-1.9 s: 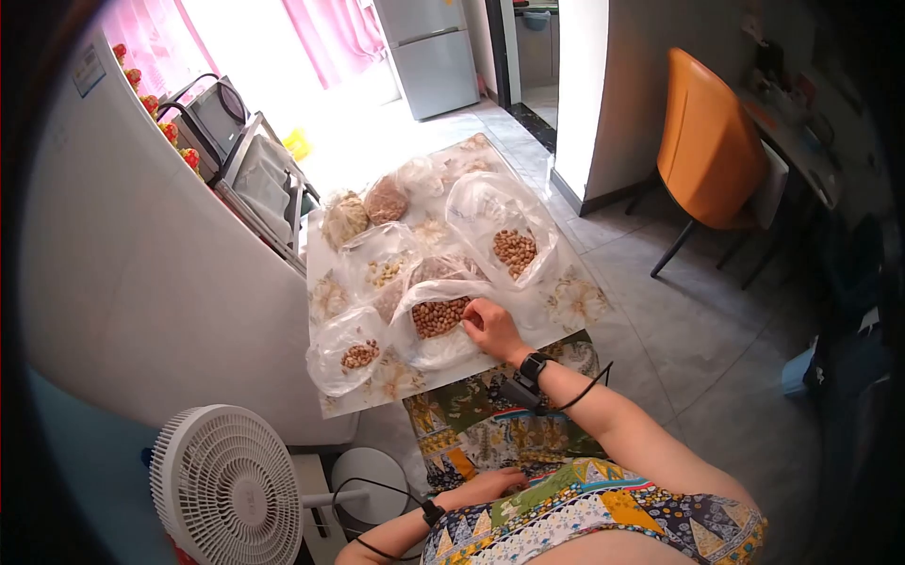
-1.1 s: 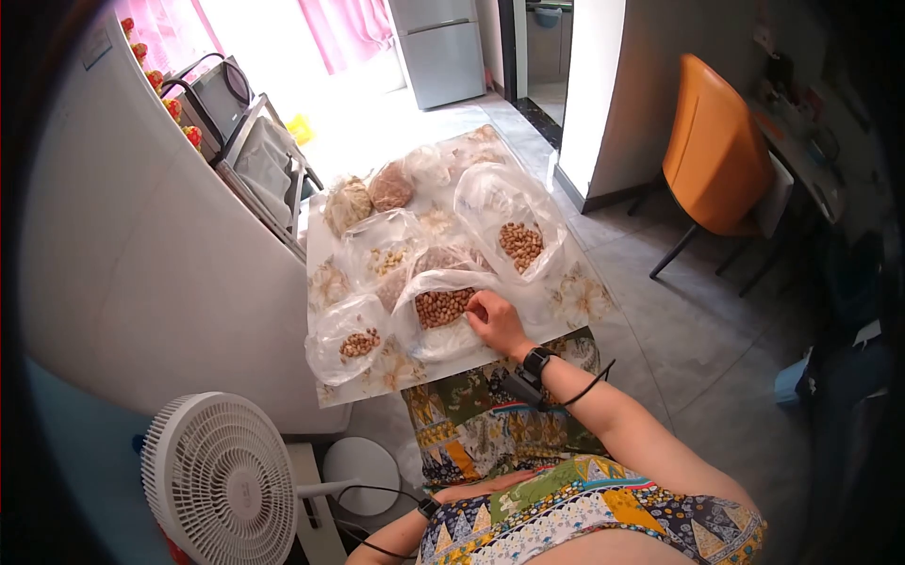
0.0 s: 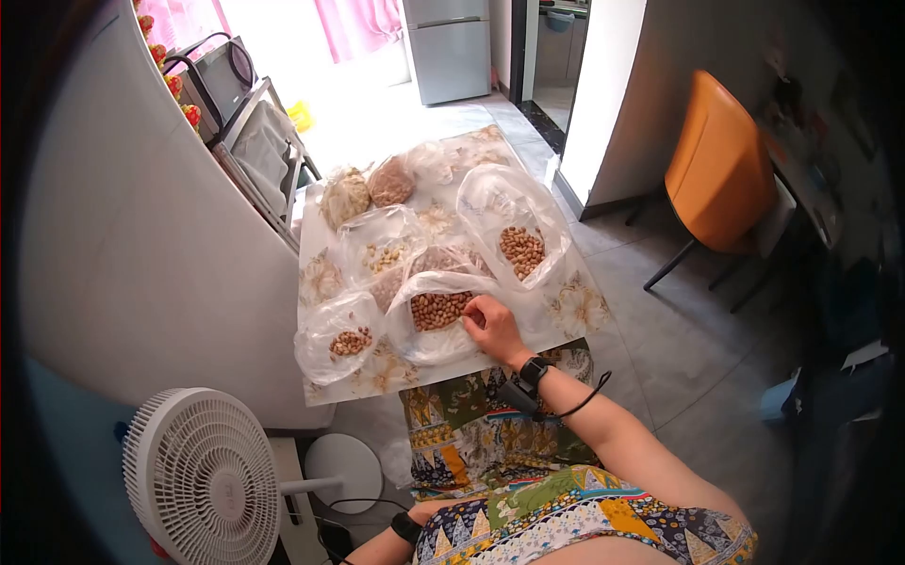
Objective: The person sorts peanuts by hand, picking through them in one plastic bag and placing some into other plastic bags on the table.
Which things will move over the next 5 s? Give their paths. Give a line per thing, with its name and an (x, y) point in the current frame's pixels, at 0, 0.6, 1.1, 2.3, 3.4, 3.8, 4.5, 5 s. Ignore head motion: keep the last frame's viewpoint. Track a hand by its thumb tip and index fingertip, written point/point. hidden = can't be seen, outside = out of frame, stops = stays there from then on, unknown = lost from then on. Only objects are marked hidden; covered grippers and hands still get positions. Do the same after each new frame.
right hand: (465, 317)/(470, 312) (465, 318)/(470, 313) (464, 319)/(468, 313) (488, 282)/(491, 274) (462, 320)/(460, 312) stops

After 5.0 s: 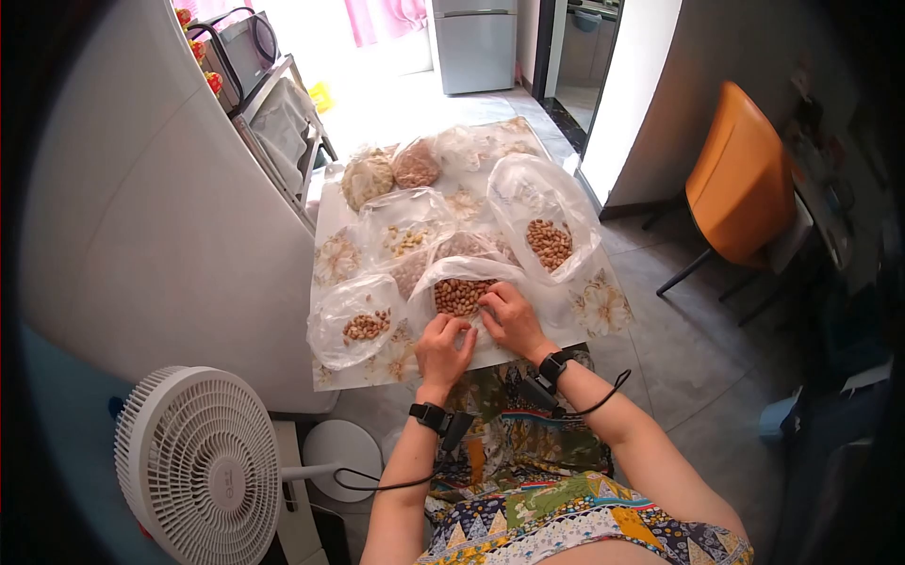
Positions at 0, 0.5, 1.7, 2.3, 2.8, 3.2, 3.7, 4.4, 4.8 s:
left hand: (472, 329)/(466, 327) (471, 329)/(464, 321) (466, 341)/(453, 339) (455, 339)/(455, 339) (465, 336)/(464, 332) stops
right hand: (484, 313)/(484, 304) (481, 317)/(484, 310) (489, 335)/(492, 325) (492, 324)/(494, 325) (487, 329)/(494, 324) (483, 317)/(488, 310) (480, 324)/(481, 317) (477, 314)/(478, 307) (472, 317)/(472, 311)

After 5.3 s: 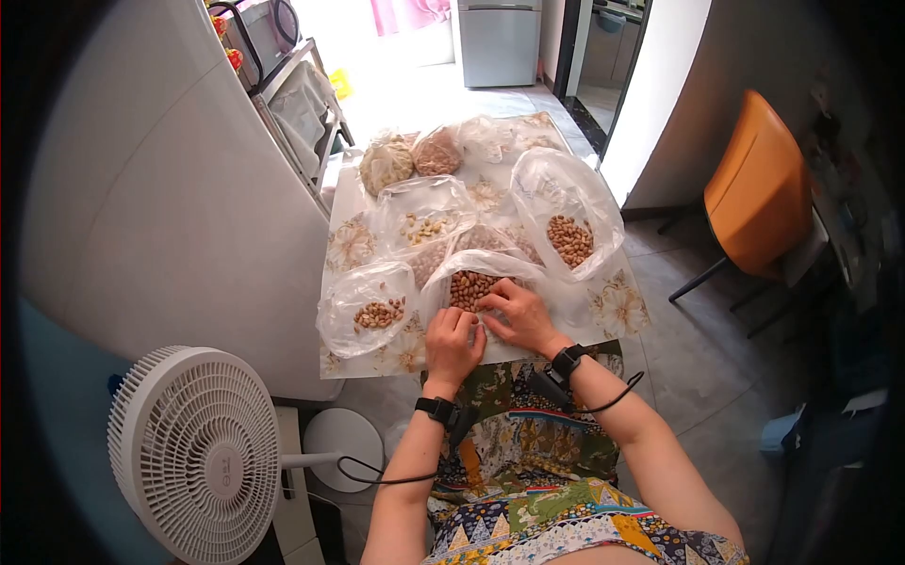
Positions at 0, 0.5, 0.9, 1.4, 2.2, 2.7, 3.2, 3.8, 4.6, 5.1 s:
small handful of peanuts: hidden hidden hidden hidden (496, 302) (493, 306) (580, 250) (591, 253) hidden hidden
right hand: (487, 316)/(485, 305) (486, 316)/(488, 307) (485, 317)/(485, 308) (485, 321)/(484, 312) (489, 314)/(493, 307) (486, 317)/(491, 311) (568, 258)/(573, 257) (580, 261)/(587, 258) (512, 304)/(509, 298) (531, 307)/(521, 305)

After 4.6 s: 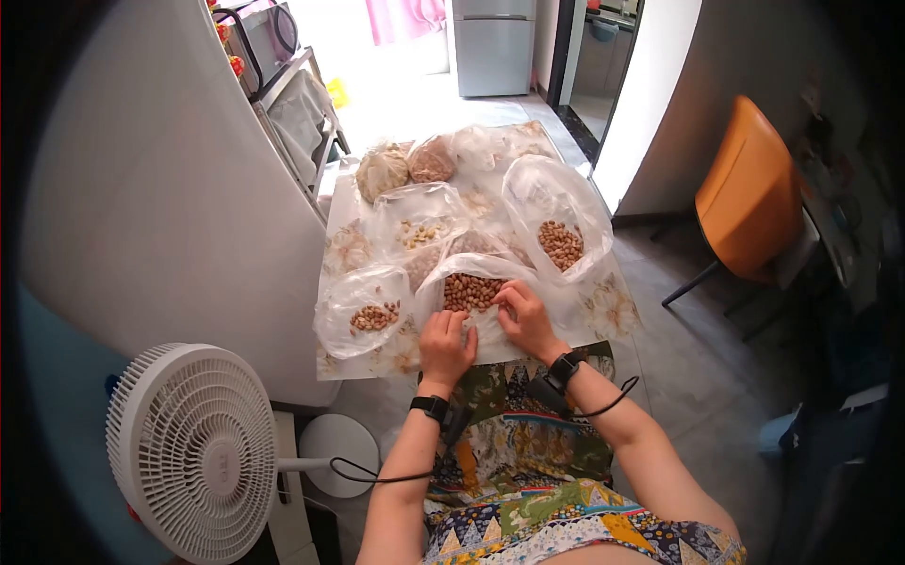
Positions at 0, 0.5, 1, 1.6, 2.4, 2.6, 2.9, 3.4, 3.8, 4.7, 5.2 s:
right hand: (504, 306)/(501, 300) (522, 309)/(513, 307) (499, 312)/(492, 309) (492, 314)/(491, 312) (486, 315)/(486, 310) (486, 316)/(488, 310) (486, 317)/(488, 309) (484, 316)/(487, 311) (486, 316)/(489, 313) stops

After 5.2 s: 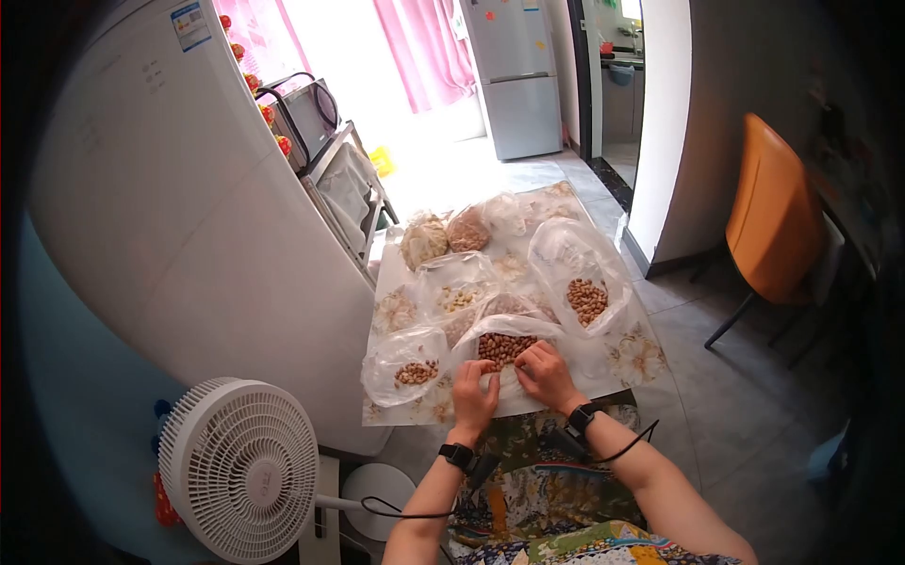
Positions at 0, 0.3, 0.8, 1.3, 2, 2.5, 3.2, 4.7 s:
single peanut: hidden (509, 360) (511, 363) (512, 364) (419, 368) hidden hidden hidden
left hand: (498, 374)/(494, 364) (507, 365)/(503, 360) (511, 369)/(508, 361) (512, 368)/(509, 364) (418, 371)/(416, 368) (488, 386)/(487, 374) (491, 374)/(489, 366) (503, 362)/(501, 359)

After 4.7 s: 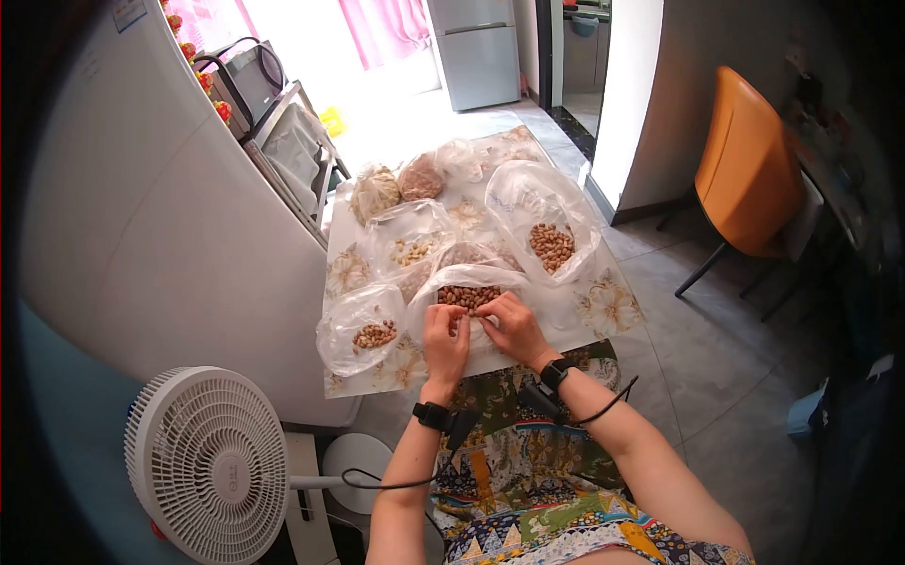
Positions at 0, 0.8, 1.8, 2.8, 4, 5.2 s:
left hand: (465, 317)/(462, 314) (444, 327)/(444, 324) (448, 328)/(448, 326) (449, 328)/(449, 326) (449, 330)/(450, 326) (474, 334)/(468, 328)

